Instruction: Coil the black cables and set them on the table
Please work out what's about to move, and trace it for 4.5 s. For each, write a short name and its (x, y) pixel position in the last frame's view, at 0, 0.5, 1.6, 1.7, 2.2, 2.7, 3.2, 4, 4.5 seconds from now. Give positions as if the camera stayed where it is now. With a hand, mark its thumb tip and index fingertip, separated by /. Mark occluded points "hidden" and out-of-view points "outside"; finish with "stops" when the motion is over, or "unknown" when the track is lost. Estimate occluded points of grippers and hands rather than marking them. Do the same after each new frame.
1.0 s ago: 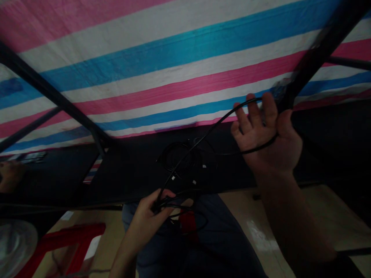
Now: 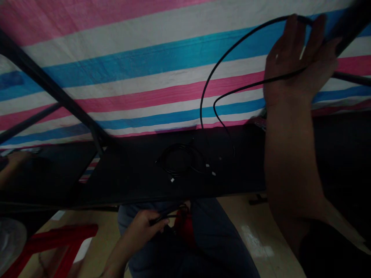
thin black cable: (246, 77) (198, 121) (209, 158) stops
thick black cable: (169, 215) (167, 213) (188, 201) (186, 198) (184, 209) (181, 203) (187, 211) (197, 215) (196, 205)
left hand: (168, 217)/(164, 231) (168, 213)/(165, 227) (172, 187)/(173, 186) (167, 183)/(168, 184) (170, 206)/(169, 214) (156, 207)/(143, 225) (155, 216)/(146, 232) (179, 222)/(187, 225) (170, 214)/(174, 221)
right hand: (330, 41)/(325, 24) (214, 79)/(195, 78) (193, 182)/(182, 185) (197, 176)/(189, 189) (211, 186)/(212, 194) (219, 190)/(228, 199) (232, 195)/(239, 203) (218, 215)/(222, 223) (229, 203)/(232, 213)

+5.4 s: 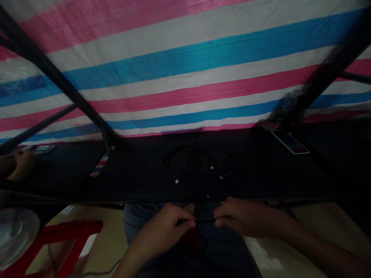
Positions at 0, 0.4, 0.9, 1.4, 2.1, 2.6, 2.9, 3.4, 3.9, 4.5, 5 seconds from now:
thick black cable: (204, 221) (201, 209) (206, 205) (206, 205) (204, 205) (202, 210) (201, 202) (208, 203) (204, 208) (206, 223) (202, 211)
left hand: (193, 223)/(194, 236) (182, 216)/(185, 228) (186, 215)/(196, 207) (183, 215)/(192, 208) (178, 216)/(185, 218) (182, 217)/(190, 219) (176, 212)/(184, 207) (185, 214)/(194, 205) (191, 217)/(200, 211) (191, 228)/(198, 224) (175, 218)/(182, 221)
right hand: (219, 222)/(224, 231) (222, 214)/(225, 222) (225, 203)/(227, 211) (225, 206)/(223, 213) (233, 200)/(236, 209) (226, 207)/(226, 218) (227, 202)/(224, 206) (230, 200)/(230, 207) (220, 209)/(211, 218) (221, 220)/(210, 227) (230, 208)/(228, 214)

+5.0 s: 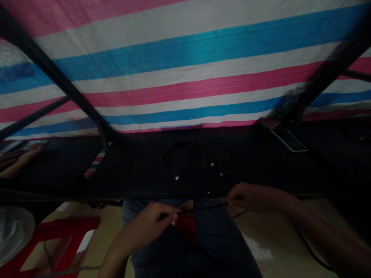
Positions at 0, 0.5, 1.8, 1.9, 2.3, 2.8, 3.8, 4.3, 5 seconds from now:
thick black cable: (203, 208) (199, 210) (193, 198) (194, 204) (200, 204) (195, 207) (197, 199) (206, 207) (191, 198)
left hand: (177, 215)/(183, 218) (171, 215)/(173, 222) (163, 197)/(160, 214) (165, 200)/(160, 216) (189, 202)/(184, 221) (175, 197)/(169, 214) (178, 188)/(173, 206) (194, 197)/(181, 218) (160, 185)/(157, 198)
right hand: (231, 204)/(228, 210) (228, 209)/(240, 217) (221, 193)/(239, 206) (222, 198)/(236, 209) (208, 204)/(220, 215) (215, 204)/(226, 214) (218, 200)/(233, 214) (215, 206)/(234, 219) (221, 199)/(240, 213)

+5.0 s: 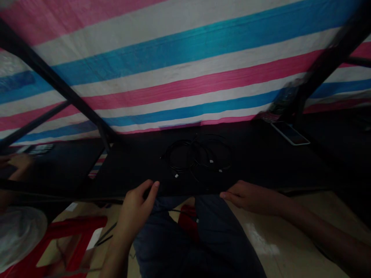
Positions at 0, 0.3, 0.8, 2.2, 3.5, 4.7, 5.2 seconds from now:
thick black cable: (189, 195) (196, 194) (196, 198) (188, 196) (197, 194) (207, 166) (202, 181)
left hand: (158, 183)/(156, 196) (176, 188)/(175, 202) (177, 191)/(171, 213) (152, 189)/(143, 209) (169, 191)/(163, 208) (182, 200)/(182, 205) (179, 186)/(184, 201)
right hand: (219, 195)/(238, 208) (218, 195)/(238, 208) (214, 198)/(232, 208) (224, 197)/(235, 206) (224, 195)/(238, 206) (248, 160)/(237, 175) (229, 166)/(222, 181)

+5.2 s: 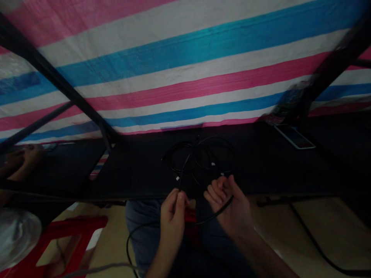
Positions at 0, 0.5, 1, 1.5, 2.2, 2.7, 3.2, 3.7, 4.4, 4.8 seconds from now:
thick black cable: (204, 185) (204, 189) (190, 201) (185, 213) (194, 204) (196, 206) (201, 207) (201, 205) (196, 205) (216, 192)
left hand: (180, 190)/(185, 205) (182, 189)/(188, 203) (154, 183)/(166, 202) (168, 189)/(176, 184) (194, 207)/(195, 209) (194, 204)/(189, 222) (194, 200)/(192, 210) (189, 200)/(187, 216) (171, 194)/(171, 206) (183, 192)/(186, 199)
right hand: (232, 170)/(225, 186) (233, 170)/(224, 185) (214, 190)/(219, 180) (182, 234)/(173, 214) (202, 197)/(200, 193) (200, 205)/(202, 208) (215, 183)/(221, 198) (220, 179)/(220, 190) (222, 184)/(224, 196) (263, 160)/(258, 183)

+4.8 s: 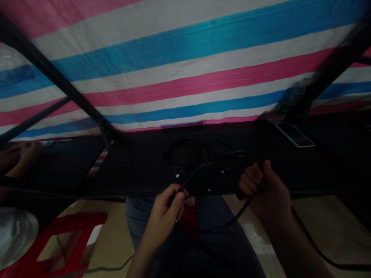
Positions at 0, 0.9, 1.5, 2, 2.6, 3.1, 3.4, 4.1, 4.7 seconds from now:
thick black cable: (216, 190) (207, 199) (248, 183) (241, 158) (178, 162) (194, 182) (197, 171) (157, 178) (155, 173)
left hand: (182, 190)/(186, 197) (193, 198)/(194, 205) (201, 193)/(200, 201) (199, 192)/(202, 179) (139, 158)/(152, 161) (168, 181)/(175, 180) (172, 176)/(179, 179) (140, 176)/(140, 182) (139, 171)/(141, 177)
right hand: (263, 158)/(258, 180) (227, 182)/(224, 191) (317, 156)/(312, 171) (316, 152)/(296, 172) (216, 191)/(207, 207) (215, 194)/(208, 175) (213, 173)/(215, 167) (161, 175)/(161, 160) (165, 172)/(170, 151)

